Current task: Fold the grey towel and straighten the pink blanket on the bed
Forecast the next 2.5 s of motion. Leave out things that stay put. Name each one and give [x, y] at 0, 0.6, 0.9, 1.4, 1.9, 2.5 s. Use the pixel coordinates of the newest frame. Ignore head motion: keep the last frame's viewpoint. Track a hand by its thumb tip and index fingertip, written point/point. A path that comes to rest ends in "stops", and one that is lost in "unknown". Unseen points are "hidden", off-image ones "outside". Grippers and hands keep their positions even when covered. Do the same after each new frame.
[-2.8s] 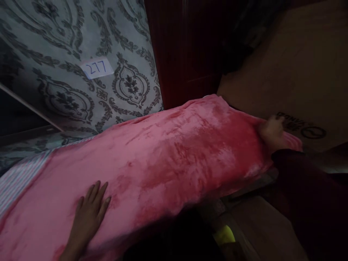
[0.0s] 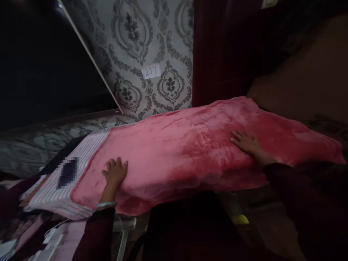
pink fleece blanket: [188, 149] [179, 149] [180, 148] [180, 145] [184, 146] [184, 146]
left hand: [129, 159]/[123, 155] [171, 151]/[169, 143] [171, 150]/[169, 143] [167, 150]/[167, 143] stops
right hand: [232, 137]/[233, 131] [203, 144]/[200, 137] [258, 133]/[259, 128] unknown

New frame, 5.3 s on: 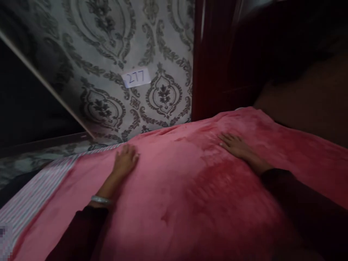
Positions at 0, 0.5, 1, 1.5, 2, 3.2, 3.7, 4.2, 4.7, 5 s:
pink fleece blanket: [185, 185] [190, 175] [194, 165] [195, 171] [197, 174] [196, 165] [195, 174] [194, 177] [188, 185] [188, 191]
left hand: [141, 156]/[139, 148] [180, 152]/[178, 143] [179, 152]/[177, 143] [180, 151]/[176, 142] [176, 149]/[169, 142] [175, 166]/[174, 157] [183, 219]/[183, 198] [183, 218]/[185, 199] [192, 228]/[187, 202] [161, 240]/[155, 212]

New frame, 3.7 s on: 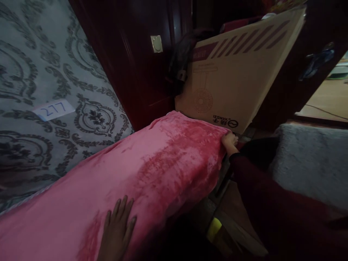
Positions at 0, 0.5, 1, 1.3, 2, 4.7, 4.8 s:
pink fleece blanket: [136, 178] [133, 181] [132, 189] [132, 193] [128, 197] [138, 179] [137, 179]
left hand: [130, 218]/[132, 202] [130, 217]/[132, 202] [135, 219]/[132, 202] [110, 246]/[104, 229] outside [109, 213]/[105, 202] [110, 214]/[106, 202]
right hand: [225, 134]/[225, 134] [223, 129]/[225, 127] [194, 150]/[194, 144] [194, 151]/[194, 144] [133, 258]/[122, 240] [176, 178]/[168, 170] [188, 155]/[184, 147]

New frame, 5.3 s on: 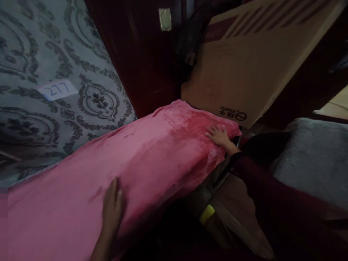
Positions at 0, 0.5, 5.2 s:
pink fleece blanket: [136, 161] [136, 167] [130, 185]
left hand: [122, 191]/[117, 179] [124, 195]/[118, 185] outside
right hand: [205, 135]/[203, 129] [211, 128]/[211, 124] [143, 192]/[141, 176]

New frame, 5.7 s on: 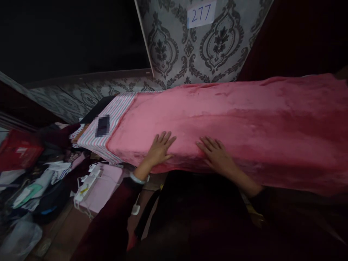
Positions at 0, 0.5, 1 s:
left hand: [173, 156]/[174, 138] [192, 134]/[190, 123] [168, 128]/[165, 120]
right hand: [205, 157]/[196, 144] [253, 131]/[255, 123] [250, 132]/[252, 124]

